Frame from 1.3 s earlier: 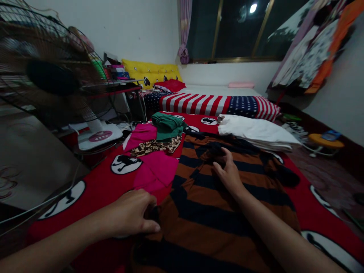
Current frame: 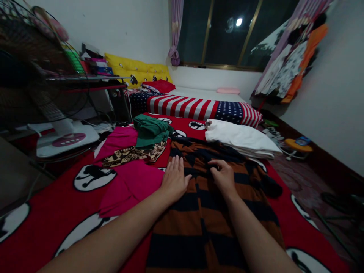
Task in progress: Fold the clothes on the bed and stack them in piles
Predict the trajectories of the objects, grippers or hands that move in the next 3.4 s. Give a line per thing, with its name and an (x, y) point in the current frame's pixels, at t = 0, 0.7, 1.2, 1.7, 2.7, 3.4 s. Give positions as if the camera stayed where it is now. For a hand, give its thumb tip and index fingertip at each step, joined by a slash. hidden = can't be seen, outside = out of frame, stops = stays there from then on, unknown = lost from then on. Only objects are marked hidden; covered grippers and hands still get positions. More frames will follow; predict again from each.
brown and navy striped shirt: (213, 196) (210, 187) (204, 179) (199, 176) (210, 187) (219, 201)
left hand: (188, 175)/(183, 159) (192, 176)/(183, 162) (192, 176)/(183, 162) (193, 177)/(184, 162) (192, 177)/(192, 164) (191, 177)/(191, 164)
right hand: (213, 168)/(208, 163) (209, 146)/(208, 142) (174, 136)/(173, 137) (178, 132)/(179, 134) (189, 152)/(189, 144) (263, 177)/(269, 177)

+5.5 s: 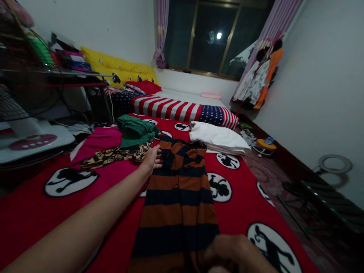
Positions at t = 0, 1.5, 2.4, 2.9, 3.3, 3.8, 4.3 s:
brown and navy striped shirt: (180, 193) (183, 187) (178, 183) (179, 183) (178, 183) (178, 184) (179, 189)
left hand: (162, 144)/(163, 150) (184, 177)/(190, 177) (167, 156)/(162, 146) (171, 160)/(170, 161) (170, 155)/(168, 154) (167, 159)/(165, 149) (164, 158)/(161, 148)
right hand: (208, 248)/(205, 253) (205, 151)/(204, 151) (177, 148)/(176, 142) (182, 139)/(183, 139) (173, 145)/(173, 142) (167, 141)/(170, 138) (196, 168)/(193, 166)

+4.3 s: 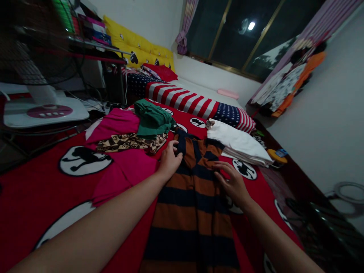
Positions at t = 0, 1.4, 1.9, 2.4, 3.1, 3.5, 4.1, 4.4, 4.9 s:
brown and navy striped shirt: (193, 191) (197, 197) (199, 181) (198, 158) (201, 204) (195, 196) (197, 196) (198, 199) (197, 199)
left hand: (180, 154)/(179, 143) outside (181, 179)/(184, 185) (184, 154)/(185, 153) (166, 188)/(164, 185) (163, 176)/(164, 172) (179, 152)/(177, 152) (191, 143)/(197, 155) (185, 171)/(186, 150)
right hand: (215, 173)/(211, 169) outside (216, 178)/(211, 184) (216, 164)/(212, 161) (241, 197)/(237, 202) (184, 166)/(180, 159) (184, 170)/(185, 171) (194, 161)/(193, 156) (196, 161)/(195, 157)

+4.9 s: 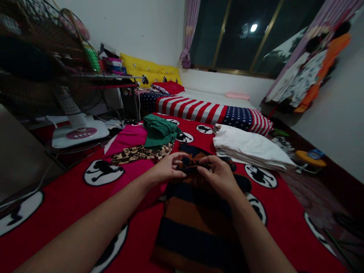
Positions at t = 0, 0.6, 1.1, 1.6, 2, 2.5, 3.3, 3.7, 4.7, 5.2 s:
brown and navy striped shirt: (202, 209) (202, 209) (198, 206) (201, 203) (203, 209) (205, 208) (203, 201) (203, 201) (203, 187) (204, 189)
left hand: (188, 178)/(189, 158) (190, 179)/(192, 154) (179, 174)/(183, 157) (185, 166)/(186, 155) (222, 183)/(223, 159) (222, 176)/(218, 171) (184, 167)/(175, 167) (185, 167)/(179, 163) (182, 152)/(183, 142) (206, 174)/(206, 160)
right hand: (199, 168)/(199, 164) (190, 171)/(194, 176) (204, 159)/(205, 150) (243, 185)/(240, 179) (239, 172)/(227, 168) (225, 165)/(220, 150) (230, 174)/(228, 166) (231, 183)/(222, 172) (226, 165)/(230, 152) (225, 184)/(230, 191)

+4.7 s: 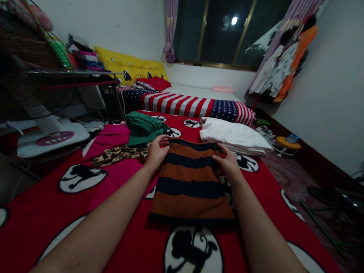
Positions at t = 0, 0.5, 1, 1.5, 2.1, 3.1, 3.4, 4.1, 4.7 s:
left hand: (169, 147)/(169, 137) (194, 167)/(193, 153) (198, 183)/(192, 155) (186, 161)/(179, 148) (172, 150)/(170, 146) (179, 156)/(185, 150) (180, 154)/(184, 149) (166, 143)/(166, 141) (177, 155)/(178, 147)
right hand: (212, 155)/(215, 143) (212, 174)/(217, 180) (226, 183)/(230, 186) (200, 161)/(202, 152) (200, 159)/(198, 154) (191, 165)/(186, 160) (191, 163)/(186, 158) (197, 155)/(199, 147) (198, 166)/(199, 155)

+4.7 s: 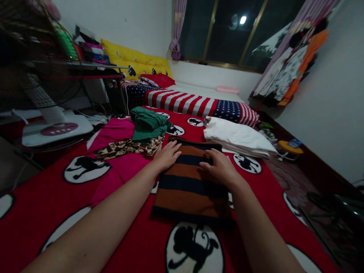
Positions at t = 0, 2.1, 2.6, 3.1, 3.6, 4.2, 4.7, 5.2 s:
brown and navy striped shirt: (192, 179) (237, 92) (238, 133) stops
green garment: (149, 123) (149, 123) (149, 123) (149, 123) (149, 123) (149, 123) (148, 121) (210, 192)
left hand: (180, 152)/(182, 144) (175, 145)/(179, 146) (175, 147)/(179, 147) (180, 159)/(182, 152) (181, 183)/(180, 169) (153, 143)/(158, 133) (156, 127)/(161, 126) (199, 214)/(210, 206)
right hand: (202, 164)/(203, 153) (279, 50)/(269, 71) (268, 134)/(267, 132) (192, 191)/(188, 185) (205, 189)/(202, 183) (203, 189)/(199, 184) (201, 187)/(197, 184) (244, 182)/(234, 175)

